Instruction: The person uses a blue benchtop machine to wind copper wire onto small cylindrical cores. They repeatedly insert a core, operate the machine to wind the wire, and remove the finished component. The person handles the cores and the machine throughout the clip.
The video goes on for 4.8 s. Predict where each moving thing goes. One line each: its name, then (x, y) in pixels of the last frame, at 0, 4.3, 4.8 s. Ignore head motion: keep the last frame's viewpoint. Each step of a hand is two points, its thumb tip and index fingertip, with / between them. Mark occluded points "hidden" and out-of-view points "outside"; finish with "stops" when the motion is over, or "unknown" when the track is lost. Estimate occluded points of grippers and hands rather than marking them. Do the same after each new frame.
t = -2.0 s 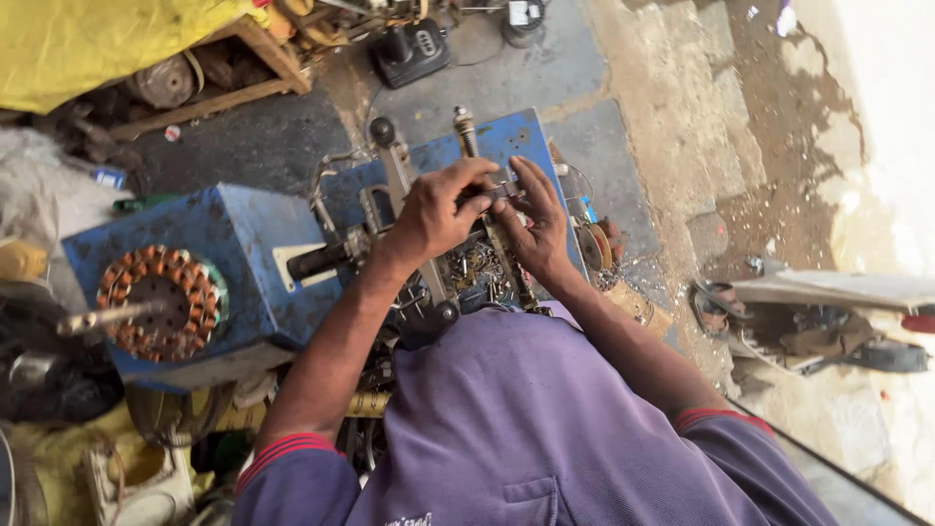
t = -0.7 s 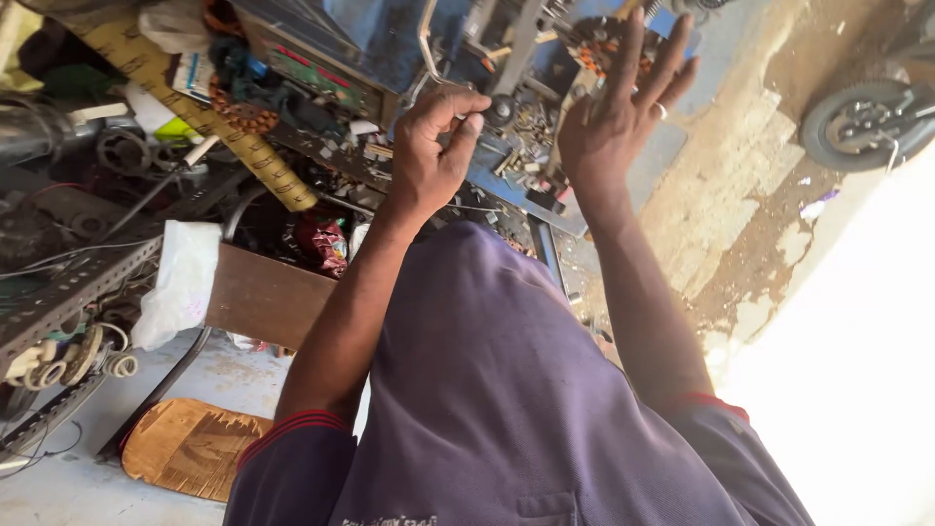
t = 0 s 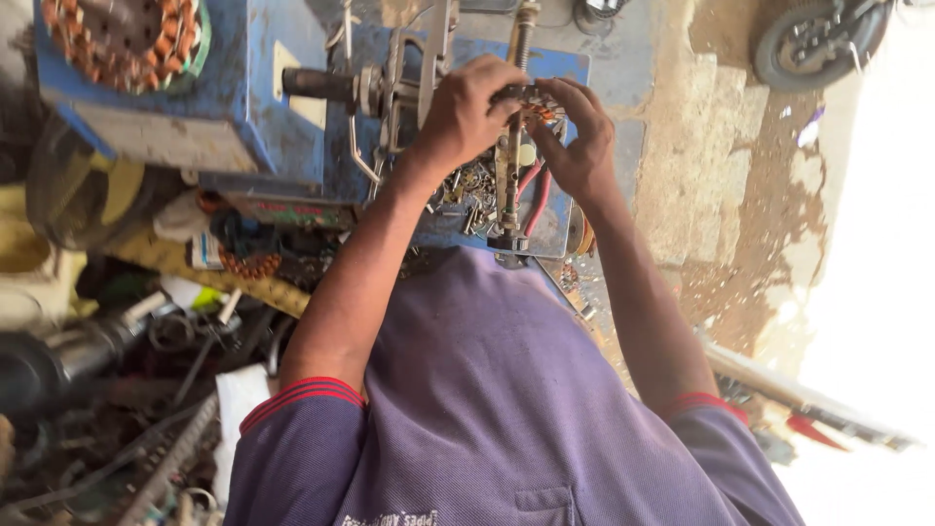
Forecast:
copper-wound stator core on a shaft: (529, 101) (537, 111) (546, 120)
right hand: (536, 125)/(546, 81) (534, 130)/(577, 90) (537, 148)/(591, 107)

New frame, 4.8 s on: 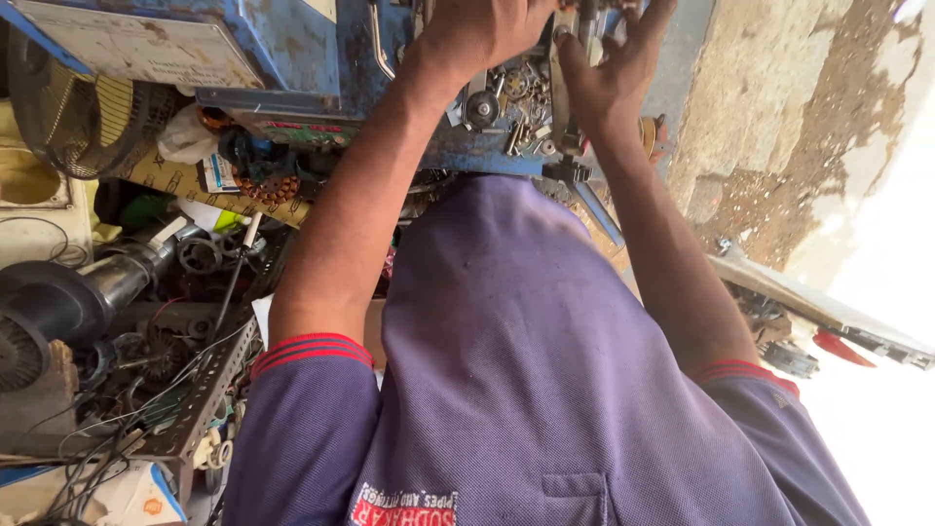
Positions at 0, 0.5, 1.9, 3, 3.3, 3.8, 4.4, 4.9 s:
copper-wound stator core on a shaft: (587, 6) outside outside outside outside outside outside outside
right hand: (575, 47)/outside (563, 35)/outside (557, 55)/outside outside (581, 5)/(583, 2) (602, 3)/outside outside (596, 48)/(587, 50)

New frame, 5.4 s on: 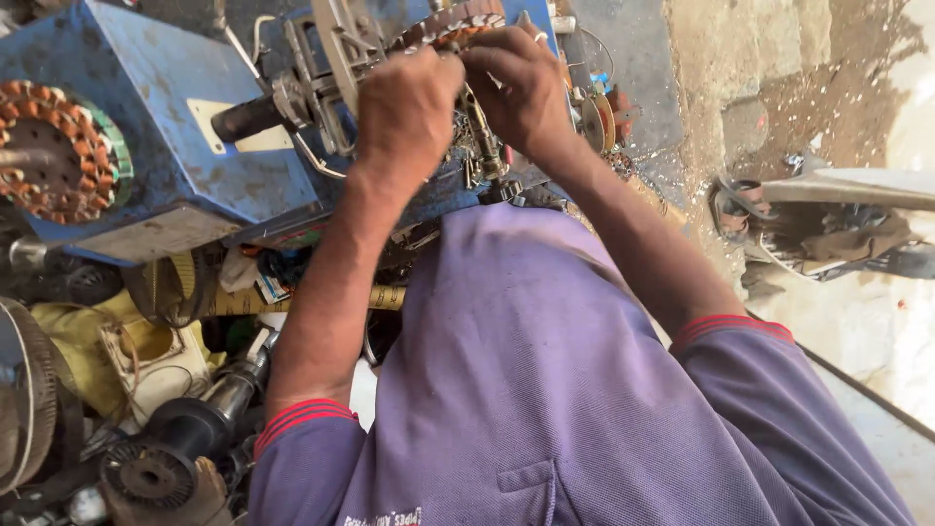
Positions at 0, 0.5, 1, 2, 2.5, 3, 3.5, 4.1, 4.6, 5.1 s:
left hand: (447, 73)/(444, 85) outside outside (471, 7)/outside (464, 12)/(469, 6) (460, 32)/(474, 19) (472, 93)/(470, 70) (478, 132)/(490, 128) (453, 77)/(440, 54) (432, 3)/outside
right hand: (471, 76)/(467, 56) (492, 67)/(488, 69) (483, 44)/(491, 27) (473, 55)/(480, 33) (472, 59)/(476, 39) (480, 92)/(490, 72) (480, 94)/(479, 74) (474, 69)/(469, 73) (484, 86)/(483, 102) (479, 113)/(479, 122)

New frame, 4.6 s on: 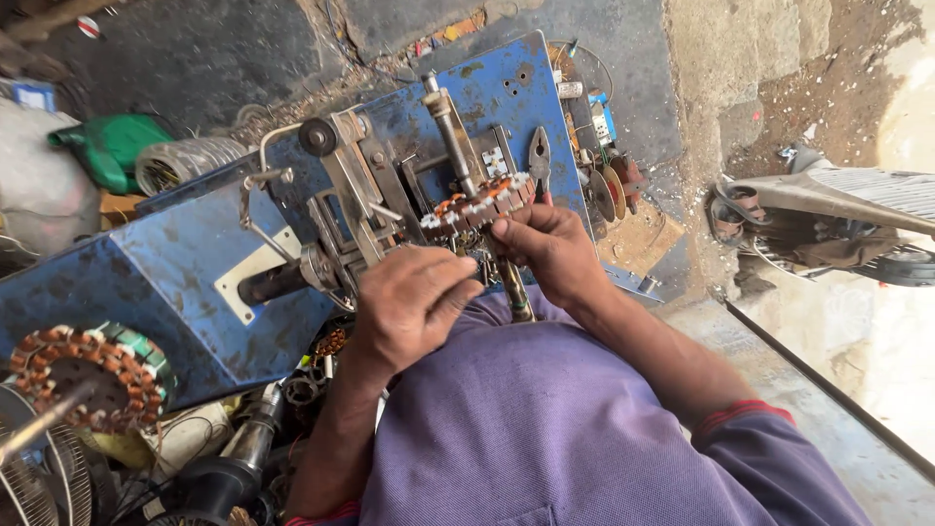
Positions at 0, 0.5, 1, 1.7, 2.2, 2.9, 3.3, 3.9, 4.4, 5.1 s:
copper-wound stator core on a shaft: (479, 203) (470, 203) (470, 200) (466, 206) (471, 216) (500, 246) (501, 242) (545, 307) stops
left hand: (484, 288)/(469, 265) (452, 196)/(449, 180) (452, 196)/(452, 181) (483, 280)/(481, 243) (501, 278)/(489, 267) (479, 183)/(468, 176) (477, 180)/(473, 168) (507, 264)/(513, 259) (470, 197)/(462, 198) (498, 240)/(503, 245)
right hand: (501, 228)/(500, 240) (497, 251)/(497, 254) (495, 243)/(495, 250) (505, 255)/(502, 257) (496, 271)/(499, 246) (510, 245)/(512, 244) (507, 234)/(507, 228) (513, 263)/(514, 245) (513, 244)/(508, 234) (516, 260)/(516, 244)

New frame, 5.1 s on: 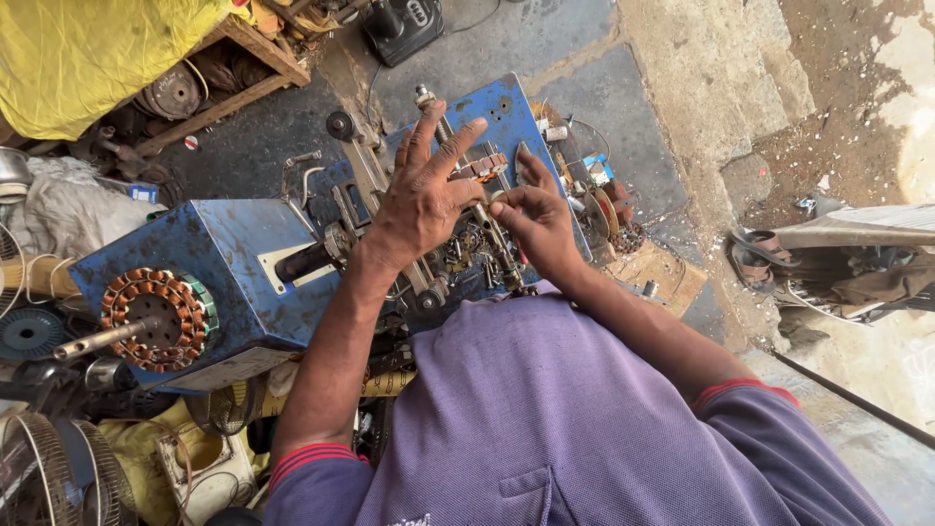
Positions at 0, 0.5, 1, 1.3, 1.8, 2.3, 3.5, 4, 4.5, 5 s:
copper-wound stator core on a shaft: (478, 171) (478, 171) (478, 171) (474, 173) (471, 175) (472, 174) (454, 189) (467, 184) (467, 192) (474, 195)
left hand: (472, 190)/(478, 196) (475, 179)/(471, 187) (455, 150)/(452, 145) (449, 151)/(447, 145) (450, 151)/(457, 140) (463, 157)/(475, 133) (440, 161)/(451, 136) (408, 94)/(392, 81) (428, 107)/(422, 101) (481, 165)/(476, 144)
right hand: (492, 213)/(493, 205) (483, 212)/(485, 199) (483, 207)/(485, 205) (483, 202)/(484, 201) (474, 193)/(478, 192) (473, 190)/(477, 190) (463, 210)/(468, 192) (505, 180)/(508, 156) (474, 129)/(467, 129) (492, 110)/(479, 97)

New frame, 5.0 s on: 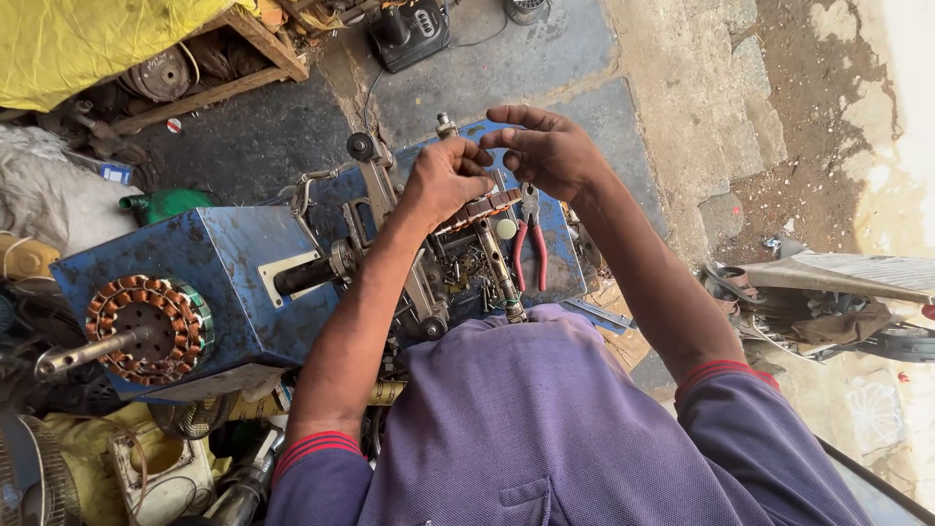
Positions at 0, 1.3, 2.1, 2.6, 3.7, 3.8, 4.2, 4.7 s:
left hand: (490, 183)/(486, 162) (465, 164)/(463, 162) (493, 186)/(493, 180) (494, 186)/(494, 177) (492, 179)/(490, 173) stops
right hand: (509, 133)/(496, 117) (506, 148)/(502, 151) (513, 137)/(493, 125) (517, 162)/(507, 123) (517, 137)/(488, 124) (512, 146)/(489, 114) (505, 143)/(482, 125) (506, 156)/(494, 116)

